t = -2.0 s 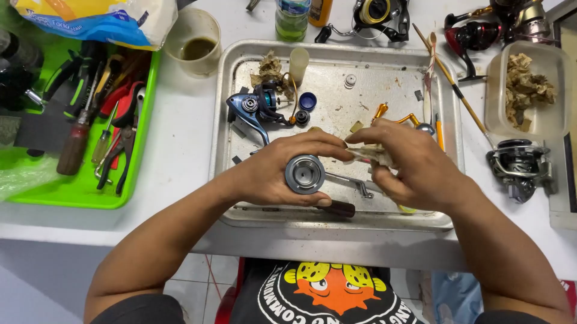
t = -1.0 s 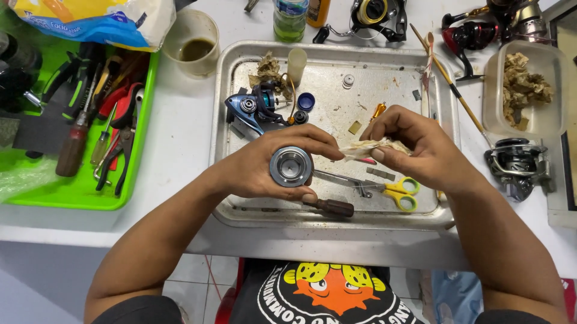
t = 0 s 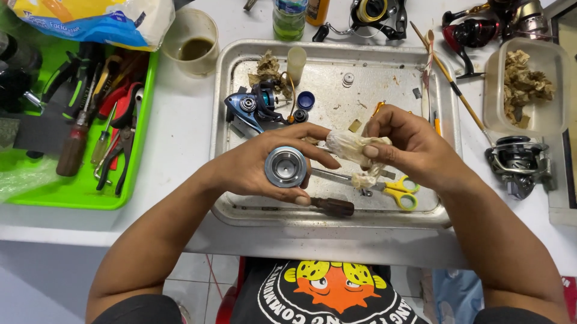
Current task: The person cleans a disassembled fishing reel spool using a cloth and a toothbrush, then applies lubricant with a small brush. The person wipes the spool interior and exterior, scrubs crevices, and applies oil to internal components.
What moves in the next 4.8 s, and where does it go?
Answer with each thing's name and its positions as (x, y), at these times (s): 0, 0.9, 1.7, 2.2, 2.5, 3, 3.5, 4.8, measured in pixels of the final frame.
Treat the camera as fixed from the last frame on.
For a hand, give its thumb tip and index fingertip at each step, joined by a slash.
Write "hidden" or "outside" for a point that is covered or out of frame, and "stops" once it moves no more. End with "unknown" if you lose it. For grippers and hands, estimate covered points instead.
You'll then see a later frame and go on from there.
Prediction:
silver and blue reel spool: (285, 167) (288, 168) (291, 178) (293, 180) (289, 176) (289, 174) stops
stained white wiping tissue: (358, 153) (365, 163) (352, 165) (343, 167) (350, 173) (364, 168) (366, 170) (355, 152)
left hand: (308, 204)/(336, 167) (314, 204)/(338, 164) (317, 213)/(335, 179) (317, 213)/(336, 180) (314, 211)/(335, 175) (313, 212)/(338, 176) (312, 211)/(338, 175) (310, 208)/(337, 172)
right hand: (367, 151)/(371, 143) (349, 167)/(349, 154) (352, 163)/(340, 153) (350, 165)/(355, 181) (348, 168)/(349, 168) (346, 174)/(343, 164) (348, 177)/(348, 168) (353, 175)/(358, 166)

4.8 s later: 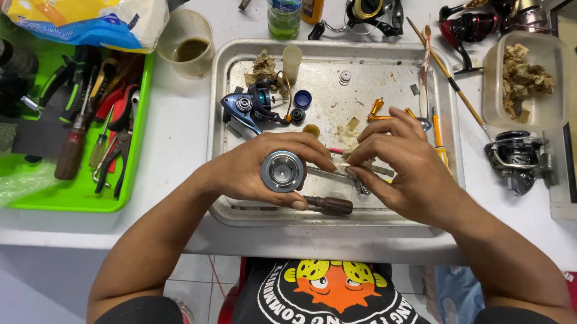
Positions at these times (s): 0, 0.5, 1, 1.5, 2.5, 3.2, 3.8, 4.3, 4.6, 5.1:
silver and blue reel spool: (282, 171) (287, 179) (286, 176) (283, 172) (286, 177) (284, 175) (311, 183) (312, 184) (312, 183) (303, 178)
stained white wiping tissue: (352, 151) (365, 173) (359, 160) (367, 164) (351, 165) (365, 137) (328, 180) (323, 184) (321, 184) (376, 162)
left hand: (306, 208)/(333, 171) (308, 214)/(338, 176) (309, 213)/(336, 173) (307, 210)/(332, 174) (310, 211)/(334, 174) (306, 214)/(334, 178) (331, 196)/(328, 166) (329, 197)/(329, 165) (334, 204)/(328, 162) (329, 186)/(325, 156)
right hand: (350, 174)/(355, 164) (343, 185)/(343, 165) (353, 173)/(363, 165) (352, 170)/(359, 165) (358, 165)/(366, 177) (362, 169)/(367, 165) (337, 174)/(343, 180) (327, 180)/(337, 182) (328, 179)/(333, 179) (351, 163)/(353, 160)

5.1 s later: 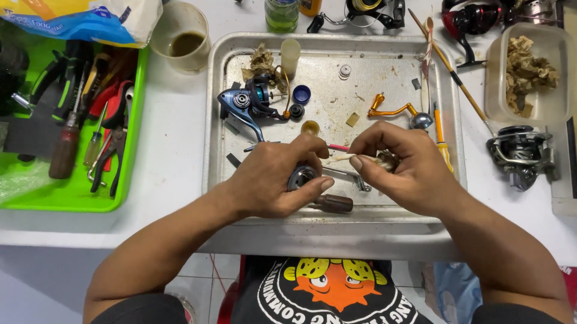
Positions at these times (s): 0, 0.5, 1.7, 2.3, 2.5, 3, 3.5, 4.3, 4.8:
silver and blue reel spool: (302, 177) hidden (303, 185) (309, 176) (310, 176) (309, 173) (308, 173) (313, 180) (304, 181)
stained white wiping tissue: (377, 160) (332, 168) (324, 181) hidden hidden hidden hidden (334, 188) hidden
left hand: (329, 185)/(325, 154) (321, 166)/(330, 163) (301, 165)/(331, 133) (312, 191)/(328, 119) (312, 191)/(325, 114) (312, 182)/(320, 104) (314, 182)/(320, 104) (318, 198)/(313, 105) (307, 232)/(306, 108)
right hand: (352, 161)/(353, 158) (347, 162)/(340, 179) (332, 180)/(340, 182) (323, 177)/(331, 185) (313, 184)/(333, 188) (312, 192)/(328, 189) (311, 183)/(327, 185) (308, 196)/(326, 178) (327, 177)/(325, 174)

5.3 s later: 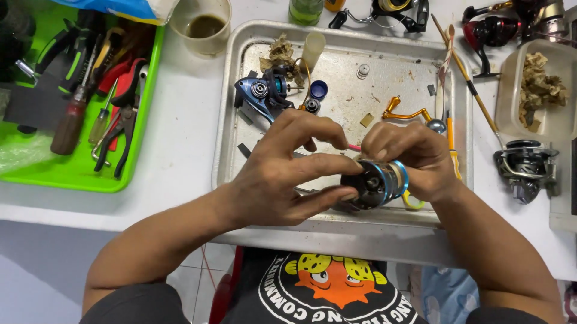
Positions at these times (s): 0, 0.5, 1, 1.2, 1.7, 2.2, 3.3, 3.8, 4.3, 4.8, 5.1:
silver and blue reel spool: (375, 183) (355, 168) (349, 157) (352, 157) (351, 158) (350, 158) (344, 147) (345, 149) (353, 149) (350, 151) (347, 149)
stained white wiping tissue: hidden hidden (387, 153) (391, 156) (390, 155) (389, 157) (386, 158) (384, 155) (366, 170) (370, 176) (373, 175)
left hand: (353, 191)/(356, 165) (341, 161)/(342, 154) (334, 148)/(340, 140) (337, 156)/(342, 142) (332, 155)/(343, 143) (325, 156)/(324, 147) (321, 145)/(319, 139) (322, 151)/(316, 145) (336, 154)/(335, 152) (330, 152)/(329, 145) (327, 151)/(323, 144)
right hand: (386, 169)/(385, 159) (373, 172)/(370, 152) (367, 164)/(366, 144) (372, 159)/(369, 146) (367, 160)/(366, 143) (360, 166)/(378, 141) (361, 152)/(362, 146) (363, 149)/(360, 145) (357, 148)/(351, 137) (360, 154)/(359, 144) (358, 154)/(359, 145)

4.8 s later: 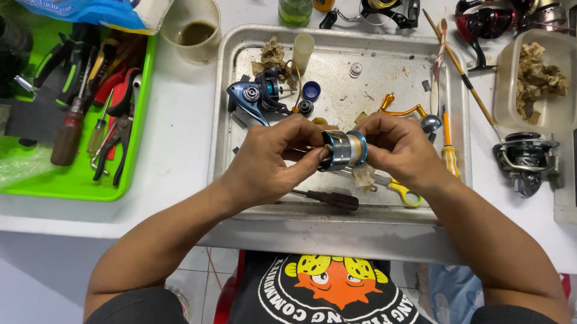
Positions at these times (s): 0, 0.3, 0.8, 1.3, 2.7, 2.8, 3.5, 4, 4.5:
silver and blue reel spool: (343, 150) (340, 148) (340, 152) (340, 147) (338, 146) (337, 145) (335, 148) (316, 131) (317, 143)
stained white wiping tissue: (363, 175) (367, 174) (366, 172) (369, 170) (367, 166) (368, 166) (366, 162) (424, 130) (399, 135)
left hand: (321, 153)/(320, 146) (320, 151)/(315, 144) (326, 147)/(323, 142) (323, 147)/(320, 140) (323, 147)/(320, 139) (317, 148)/(313, 141) (312, 143)/(307, 135) (312, 143)/(311, 108) (299, 142)/(318, 120)
right hand: (354, 153)/(354, 144) (352, 153)/(353, 145) (351, 159)/(354, 150) (350, 153)/(354, 147) (351, 154)/(355, 148) (348, 150)/(352, 144) (348, 154)/(354, 147) (428, 110)/(437, 109) (410, 140)/(408, 126)

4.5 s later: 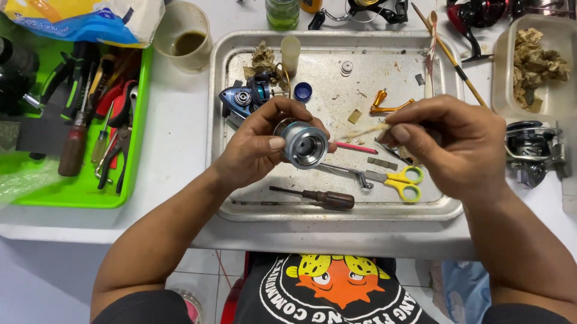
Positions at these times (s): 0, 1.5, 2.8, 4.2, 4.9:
silver and blue reel spool: (302, 144) (320, 143) (322, 140) (321, 149) (322, 156)
stained white wiping tissue: (384, 131) (351, 151) (392, 155) (377, 145) (370, 157)
left hand: (283, 144)/(303, 121) (311, 151)/(318, 120) (325, 162)/(314, 127) (332, 171)/(311, 130) (329, 172)/(318, 145)
right hand: (396, 136)/(393, 122) (350, 149)/(350, 130) (397, 130)/(398, 116) (382, 124)/(382, 116) (374, 148)/(379, 139)

